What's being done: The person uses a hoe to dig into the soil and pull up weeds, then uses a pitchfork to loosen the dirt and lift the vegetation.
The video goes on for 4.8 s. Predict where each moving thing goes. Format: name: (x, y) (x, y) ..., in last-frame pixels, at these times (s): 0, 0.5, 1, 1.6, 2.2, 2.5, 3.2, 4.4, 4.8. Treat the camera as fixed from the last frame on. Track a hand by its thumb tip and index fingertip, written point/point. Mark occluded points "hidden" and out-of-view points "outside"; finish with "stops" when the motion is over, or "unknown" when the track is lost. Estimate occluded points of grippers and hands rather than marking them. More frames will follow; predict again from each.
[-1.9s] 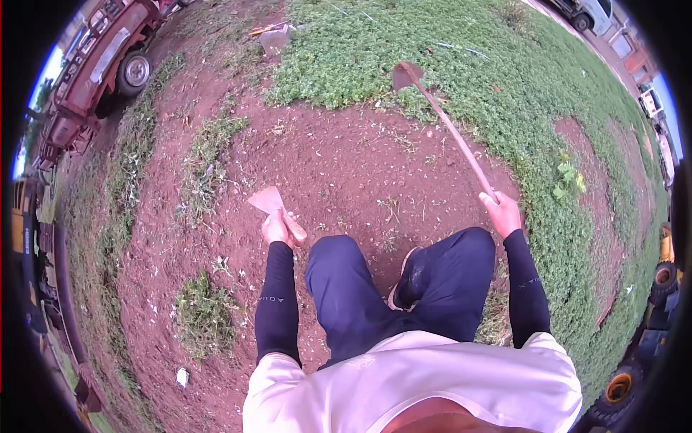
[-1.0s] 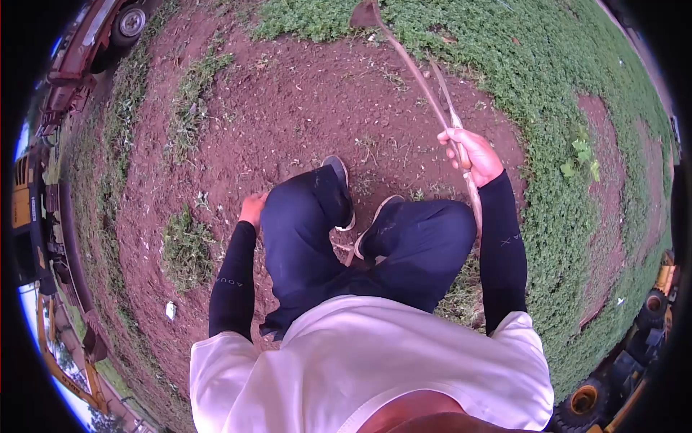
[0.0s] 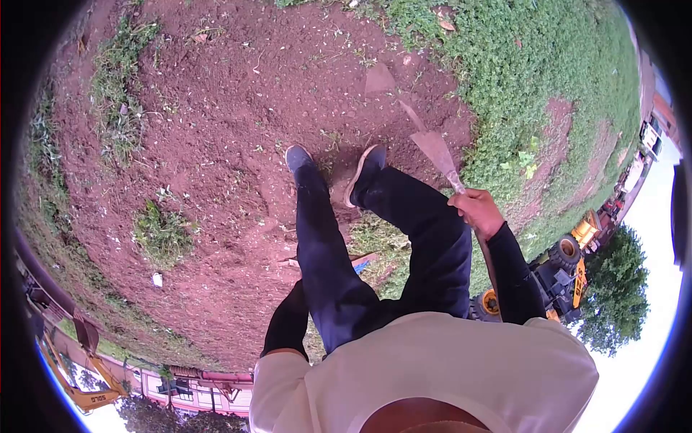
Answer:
long wooden-handled hoe: (419, 124) (441, 39) (432, 4) outside (522, 131) (524, 182) (492, 137) (463, 132) (456, 141)
triangular metal hand scraper: (441, 159) (465, 81) (444, 33) outside hidden hidden hidden hidden hidden
wooden folding stool with blue woven seat: (359, 263) (374, 216) (358, 131) (382, 136) stops
left hand: (321, 273)/(321, 271) (338, 221)/(335, 220) (308, 86)/(300, 90) outside (242, 68)/(243, 70) outside (512, 110)/(505, 115) (473, 110)/(461, 110) (467, 120)/(455, 120)
right hand: (453, 198)/(456, 205) (490, 110)/(494, 115) (467, 56)/(473, 57) outside (515, 158)/(510, 158) (515, 192)/(509, 187) (497, 157)/(489, 148) (470, 154)/(464, 153) (456, 159)/(447, 163)

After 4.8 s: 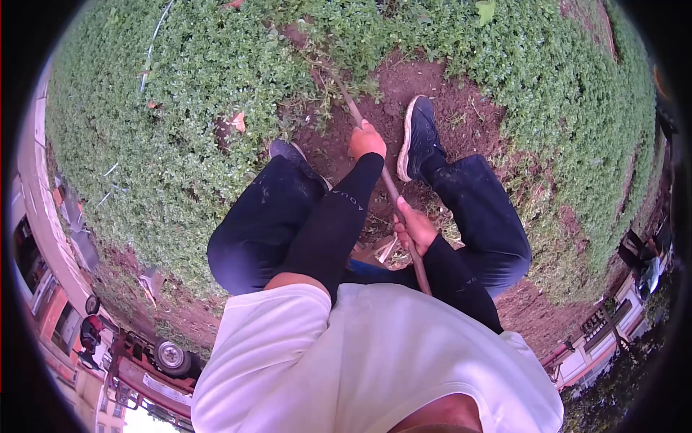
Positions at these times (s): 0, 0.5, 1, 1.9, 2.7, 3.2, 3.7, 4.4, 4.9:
long wooden-handled hoe: (384, 173) (368, 142) (406, 160) (423, 133) (416, 172) (329, 118) (327, 121) (344, 140) (362, 163)
left hand: (364, 123)/(365, 136) (334, 84)/(345, 98) (381, 106)/(382, 119) (393, 86)/(397, 100) (405, 129)/(407, 144) (307, 67)/(317, 81) (299, 74)/(311, 88) (319, 89)/(330, 103) (342, 119)/(355, 135)
right hand: (402, 204)/(398, 225) (384, 161)/(384, 186) (423, 180)/(420, 204) (442, 157)/(441, 181) (436, 211)/(431, 232) (357, 163)/(356, 186) (345, 142)/(350, 165) (369, 179)/(375, 202) (388, 209)/(386, 232)

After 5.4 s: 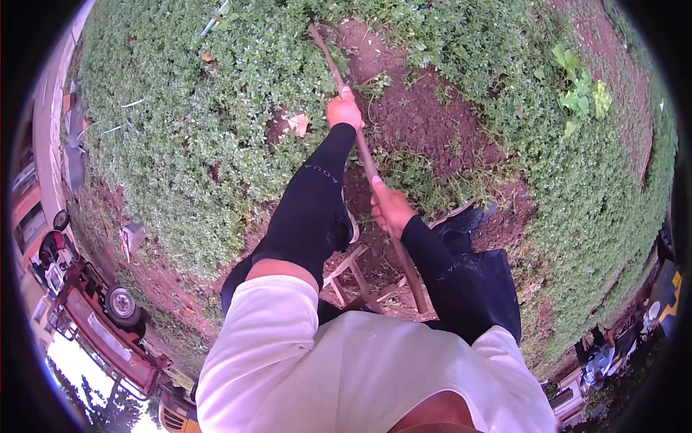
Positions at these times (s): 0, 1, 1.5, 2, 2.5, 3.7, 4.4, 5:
long wooden-handled hoe: (363, 149) (360, 159) (371, 192) (390, 237) (406, 269) (367, 195) (349, 190) (351, 217)
left hand: (346, 84)/(355, 103) (340, 92)/(350, 110) (346, 127)/(353, 146) (370, 177)/(372, 193) (396, 214)/(401, 229) (360, 126)/(364, 148) (330, 135)/(336, 150) (327, 161)/(333, 175)
right hand: (376, 175)/(375, 200) (375, 185)/(369, 208) (387, 217)/(385, 241) (405, 267)/(401, 288) (418, 304)/(411, 321) (381, 235)/(371, 255) (363, 218)/(363, 242) (367, 237)/(371, 261)

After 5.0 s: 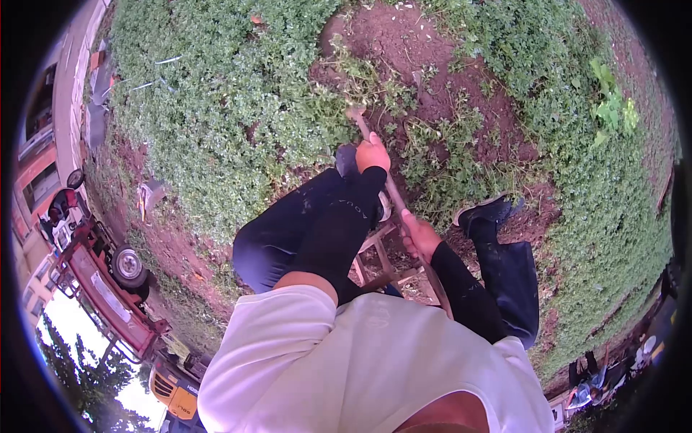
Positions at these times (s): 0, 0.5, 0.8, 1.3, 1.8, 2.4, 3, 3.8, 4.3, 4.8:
long wooden-handled hoe: (391, 189) (394, 176) (406, 204) (427, 90) (480, 113) (519, 143) (490, 87) (524, 210) (476, 165) (525, 164)
left hand: (372, 132)/(375, 147) (374, 119)/(384, 136) (389, 147)/(398, 165) (404, 39)/(409, 56) (457, 66)/(458, 83) (505, 93)/(504, 110) (467, 37)/(471, 50) (517, 160)/(515, 173) (464, 94)/(466, 102) (514, 107)/(512, 120)
right hand: (407, 210)/(407, 235) (410, 210)/(410, 235) (420, 240)/(418, 263) (448, 123)/(445, 148) (504, 144)/(502, 169) (540, 179)/(536, 203) (517, 119)/(513, 144) (535, 268)/(533, 277) (489, 198)/(480, 226) (537, 185)/(527, 205)

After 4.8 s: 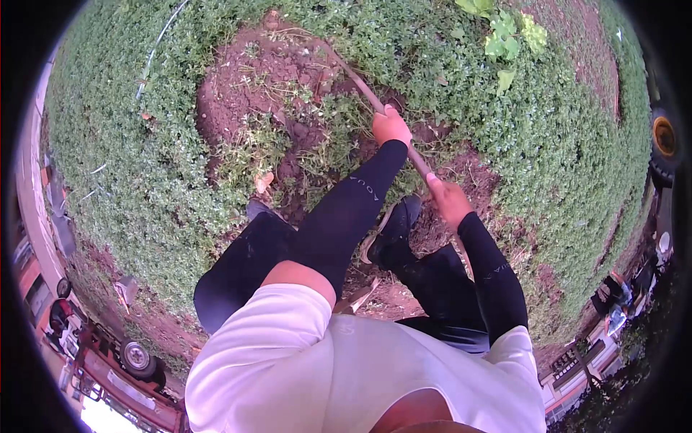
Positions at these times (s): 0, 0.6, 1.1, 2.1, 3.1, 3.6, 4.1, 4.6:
long wooden-handled hoe: (411, 152) (468, 200) (414, 151) (386, 168) (231, 333) (239, 271) (214, 248) (238, 299)
left hand: (379, 97)/(385, 110) (451, 152)/(451, 160) (399, 109)/(401, 121) (348, 213)/(346, 211) (241, 370)/(244, 361) (252, 321)/(261, 324) (214, 283)/(226, 292) (252, 337)/(262, 342)
right hand: (429, 169)/(430, 194) (489, 231)/(489, 261) (436, 184)/(441, 205) (448, 222)/(453, 217) (211, 285)/(219, 294) (218, 196)/(221, 210) (200, 181)/(210, 193) (219, 251)/(234, 259)

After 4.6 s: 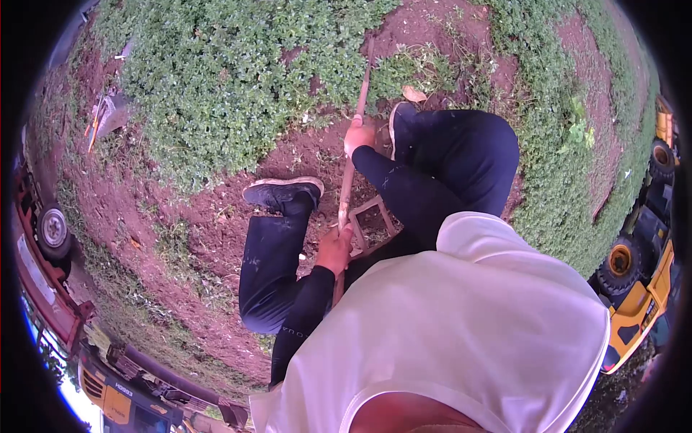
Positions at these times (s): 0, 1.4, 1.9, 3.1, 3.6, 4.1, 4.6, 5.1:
long wooden-handled hoe: (348, 175) (366, 194) (364, 83) (332, 236) (345, 240) (369, 166) (335, 81) (319, 160)
left hand: (350, 226)/(350, 239) (359, 254)/(353, 265) (359, 110)/(357, 125) (331, 298)/(329, 308) (347, 301)/(336, 307) (363, 219)/(357, 229) (326, 109)/(320, 127) (317, 208)/(314, 222)
right hand: (358, 115)/(354, 134) (383, 126)/(368, 147) (389, 31)/(376, 45) (335, 192)/(337, 209) (346, 196)/(347, 211) (390, 97)/(377, 113) (366, 29)/(350, 42) (330, 103)/(324, 123)

